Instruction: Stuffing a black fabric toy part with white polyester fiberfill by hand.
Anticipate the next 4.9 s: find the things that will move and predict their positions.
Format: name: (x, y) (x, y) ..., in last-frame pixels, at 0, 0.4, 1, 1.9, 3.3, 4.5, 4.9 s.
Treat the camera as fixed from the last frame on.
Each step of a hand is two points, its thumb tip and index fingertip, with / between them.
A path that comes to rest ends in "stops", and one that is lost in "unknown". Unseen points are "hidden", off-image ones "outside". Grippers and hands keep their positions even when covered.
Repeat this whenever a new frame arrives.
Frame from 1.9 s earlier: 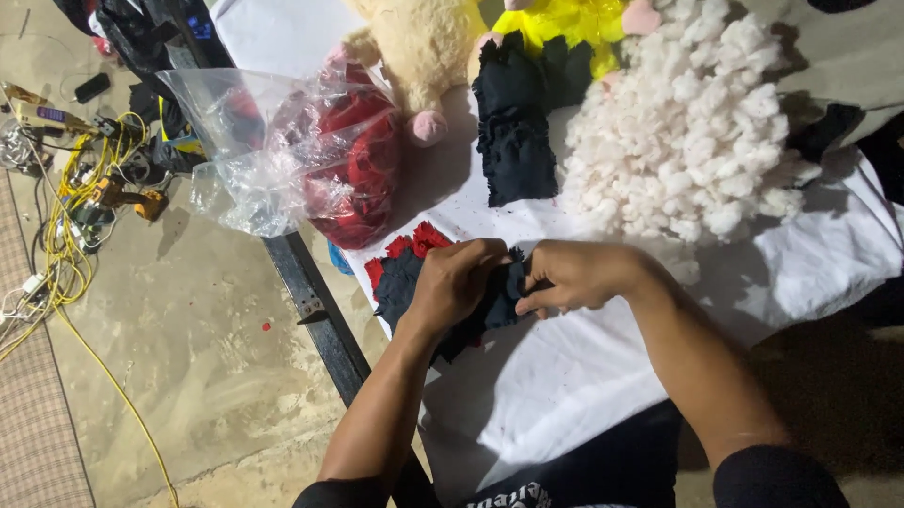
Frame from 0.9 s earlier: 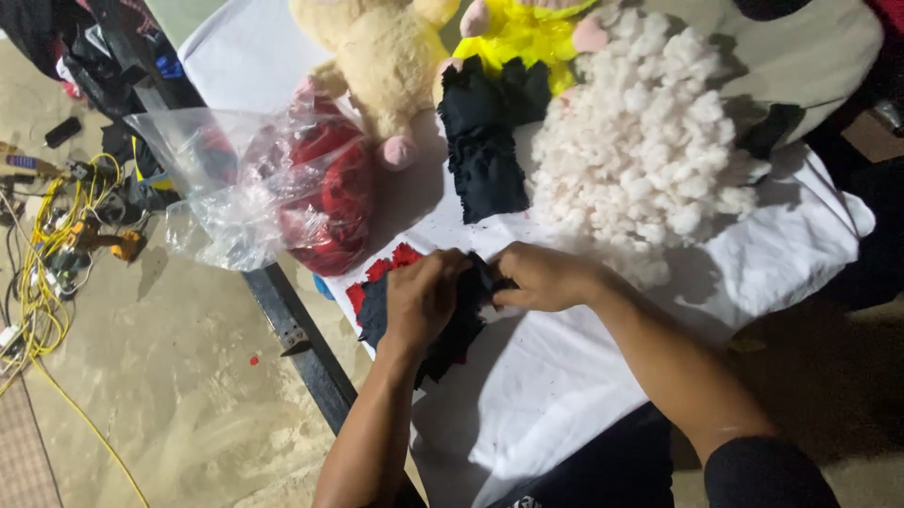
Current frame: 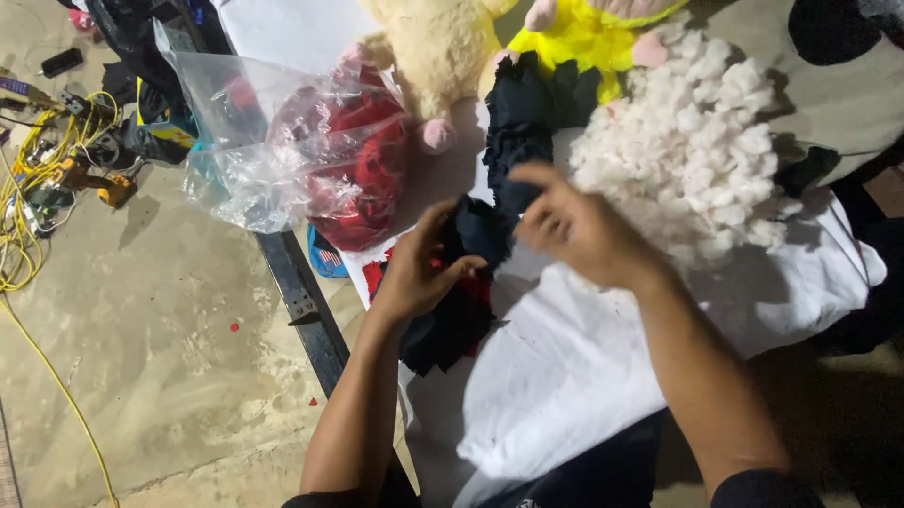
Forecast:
tuft of white fiberfill: hidden hidden hidden (533, 251) (493, 252) (481, 250) hidden
left hand: (481, 266)/(460, 204) (466, 250)/(445, 184) (467, 251)/(454, 190) (466, 253)/(475, 208) (471, 245)/(465, 226) (467, 246)/(458, 229) (490, 251)/(477, 226)
right hand: (529, 240)/(513, 178) (572, 161)/(577, 145) (617, 188)/(607, 181) (540, 239)/(516, 230) (503, 240)/(488, 230) (483, 259)/(476, 234) (501, 235)/(505, 235)

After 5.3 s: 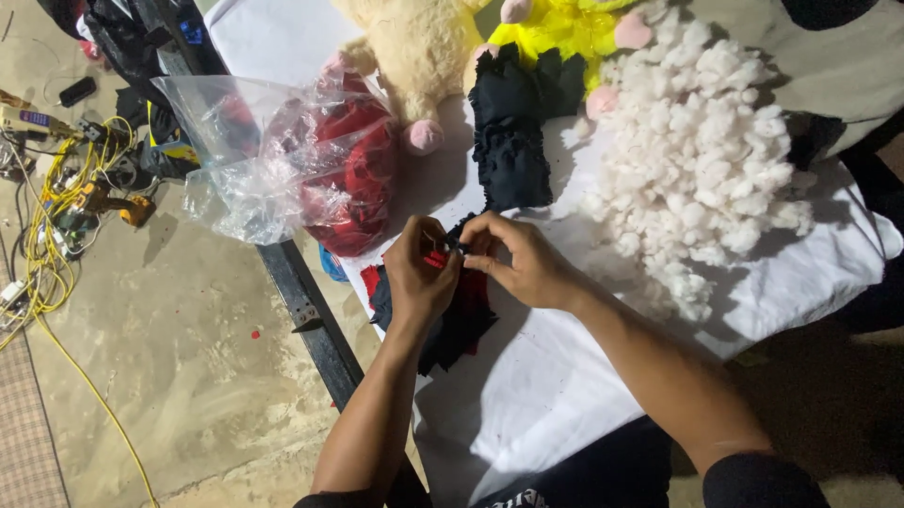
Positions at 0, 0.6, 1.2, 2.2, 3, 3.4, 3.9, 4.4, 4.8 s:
black fabric toy part: (460, 237) (463, 249) (461, 234) (469, 233) (480, 265) (473, 258) (481, 262) (481, 260) (476, 237)
left hand: (452, 249)/(444, 240) (466, 257)/(478, 234) (446, 242)/(440, 225) (443, 228)/(449, 229) (461, 236)/(467, 244) (440, 235)/(448, 241) (451, 244)/(456, 244) (447, 249)/(452, 249) (479, 261)/(455, 211)
right hand: (463, 257)/(461, 241) (468, 274)/(453, 255) (461, 256)/(477, 241) (496, 233)/(493, 225) (483, 283)/(464, 271) (468, 288)/(471, 256) (487, 288)/(477, 270) (482, 289)/(477, 261) (505, 236)/(488, 224)

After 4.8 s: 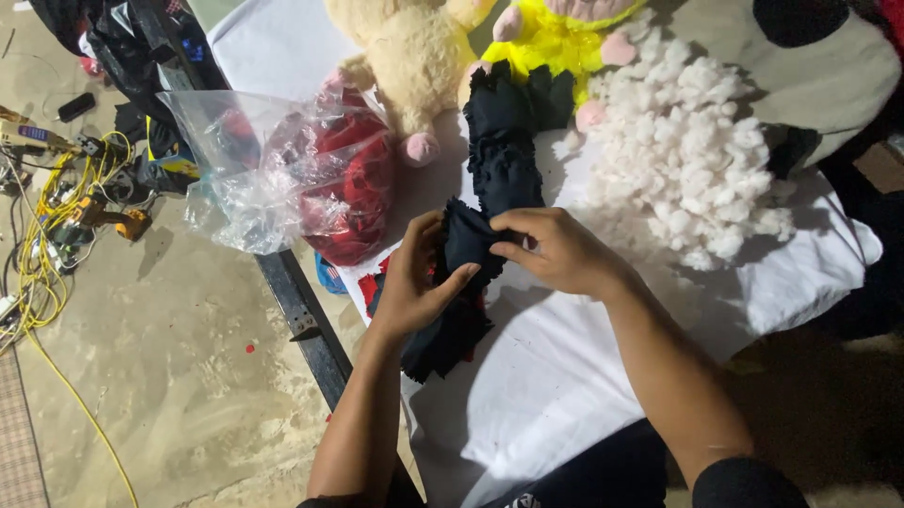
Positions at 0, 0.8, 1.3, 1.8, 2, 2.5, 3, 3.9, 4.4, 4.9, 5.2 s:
black fabric toy part: (469, 243) (455, 226) (456, 228) (456, 232) (459, 237) (468, 243) (469, 229) (461, 231) (465, 228) (464, 233) (460, 237)
tuft of white fiberfill: hidden hidden hidden hidden hidden (507, 256) (500, 238) (460, 252) hidden hidden hidden
left hand: (472, 265)/(449, 217) (459, 252)/(432, 210) (459, 252)/(439, 211) (456, 257)/(445, 212) (455, 257)/(454, 219) (463, 262)/(470, 230) (462, 250)/(444, 209) (450, 244)/(440, 239) (457, 254)/(452, 240) (462, 254)/(455, 232) (448, 250)/(444, 240)
right hand: (498, 242)/(481, 230) (588, 110)/(583, 106) (566, 166)/(559, 145) (577, 138)/(570, 152) (581, 150)/(564, 145) (511, 253)/(491, 247) (487, 239)/(483, 233) (469, 260)/(462, 235) (481, 243)/(478, 221) (473, 245)/(477, 245) (463, 264)/(464, 249)

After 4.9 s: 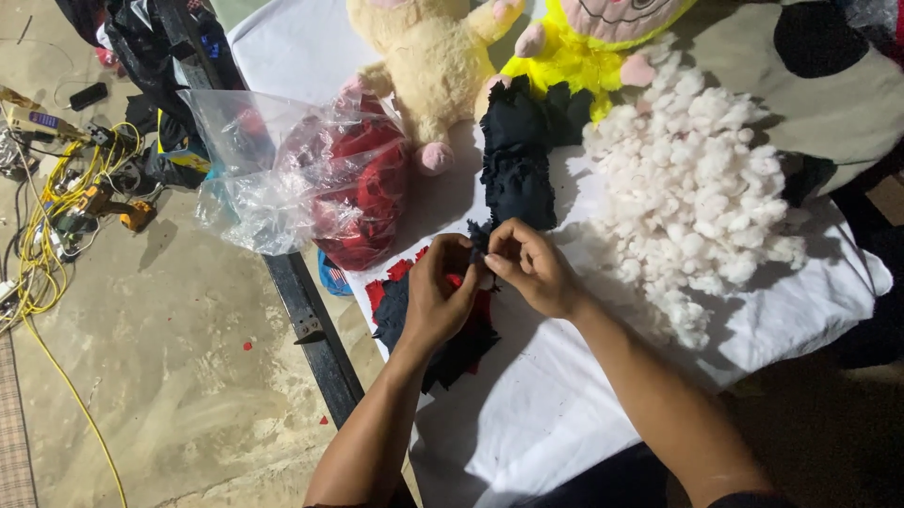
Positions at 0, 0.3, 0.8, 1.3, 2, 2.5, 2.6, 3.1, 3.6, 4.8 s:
black fabric toy part: (480, 246) (476, 249) (478, 242) (482, 256) (482, 274) (485, 276) (482, 274) (480, 279) (477, 286) (466, 256)
left hand: (477, 266)/(471, 244) (462, 261)/(459, 251) (483, 260)/(469, 240) (452, 243)/(458, 232) (461, 242)/(464, 248) (455, 251)/(460, 252) (447, 251)/(455, 254) (447, 259)/(456, 256) (453, 259)/(465, 256) (475, 261)/(462, 242)
right hand: (488, 258)/(492, 257) (478, 276)/(480, 262) (491, 250)/(490, 248) (488, 275)/(475, 243) (473, 303)/(471, 282) (479, 293)/(469, 274) (480, 292)/(467, 263) (490, 297)/(464, 265) (491, 303)/(467, 288) (570, 166)/(566, 158)

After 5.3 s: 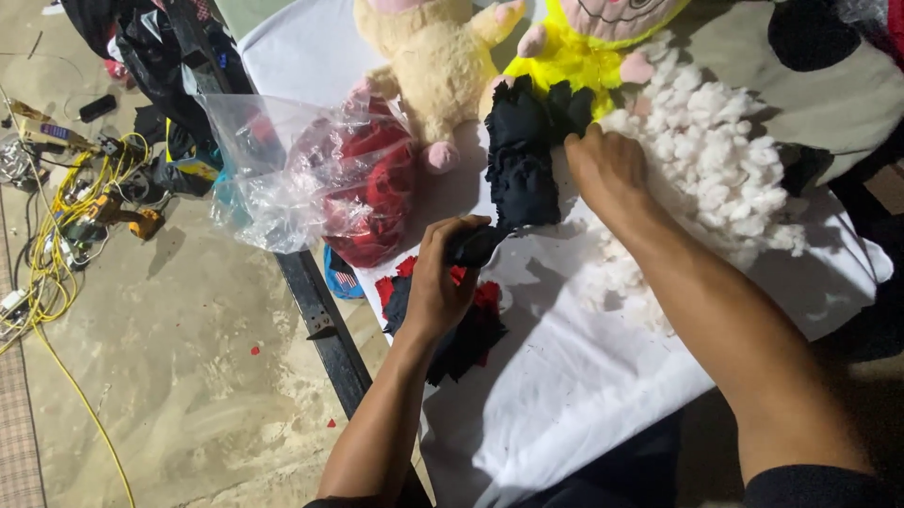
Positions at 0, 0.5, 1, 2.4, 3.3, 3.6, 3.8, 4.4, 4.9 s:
black fabric toy part: (476, 246) (480, 248) (472, 251) (484, 266) (485, 270) (491, 272) (503, 261) (491, 278) (487, 262)
tuft of white fiberfill: hidden (568, 233) (486, 246) hidden hidden hidden hidden hidden hidden
left hand: (481, 261)/(475, 225) (489, 267)/(481, 225) (488, 267)/(482, 225) (450, 245)/(482, 221) (457, 249)/(484, 239) (458, 240)/(481, 247) (473, 238)/(483, 237) (463, 243)/(478, 242) (458, 252)/(470, 236)
right hand: (587, 161)/(581, 155) (570, 228)/(555, 209) (482, 252)/(483, 246) (479, 280)/(499, 268) (484, 284)/(493, 270) (494, 272)/(502, 264) (510, 244)/(504, 218) (517, 244)/(506, 250) (502, 275)/(485, 255)

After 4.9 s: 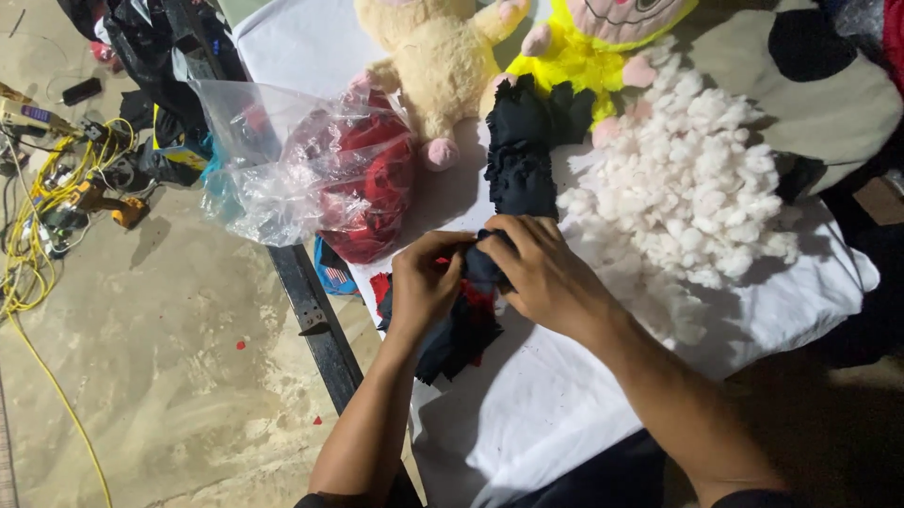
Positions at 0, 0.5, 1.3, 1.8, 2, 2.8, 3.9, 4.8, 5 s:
black fabric toy part: (487, 262) (579, 115) (569, 133) (583, 139) stops
black fabric toy part: (459, 337) (459, 337) (459, 337) (450, 320) (441, 319) (511, 219) (493, 214) stops
tuft of white fiberfill: hidden hidden hidden (564, 215) (561, 227) (545, 229) (555, 228) (541, 242) (535, 230)
left hand: (460, 252)/(472, 236) (439, 236)/(439, 214) (402, 251)/(404, 232) (432, 341)/(431, 330) (410, 331)/(419, 321) (502, 224)/(503, 214) (493, 229)/(492, 219) (507, 237)/(515, 229) (501, 230)/(511, 221)
right hand: (503, 276)/(487, 255) (590, 129)/(595, 99) (577, 146)/(573, 111) (575, 213)/(554, 196) (572, 219)/(547, 211) (528, 227)/(524, 225) (565, 223)/(551, 221) (521, 245)/(518, 224) (524, 244)/(512, 215)

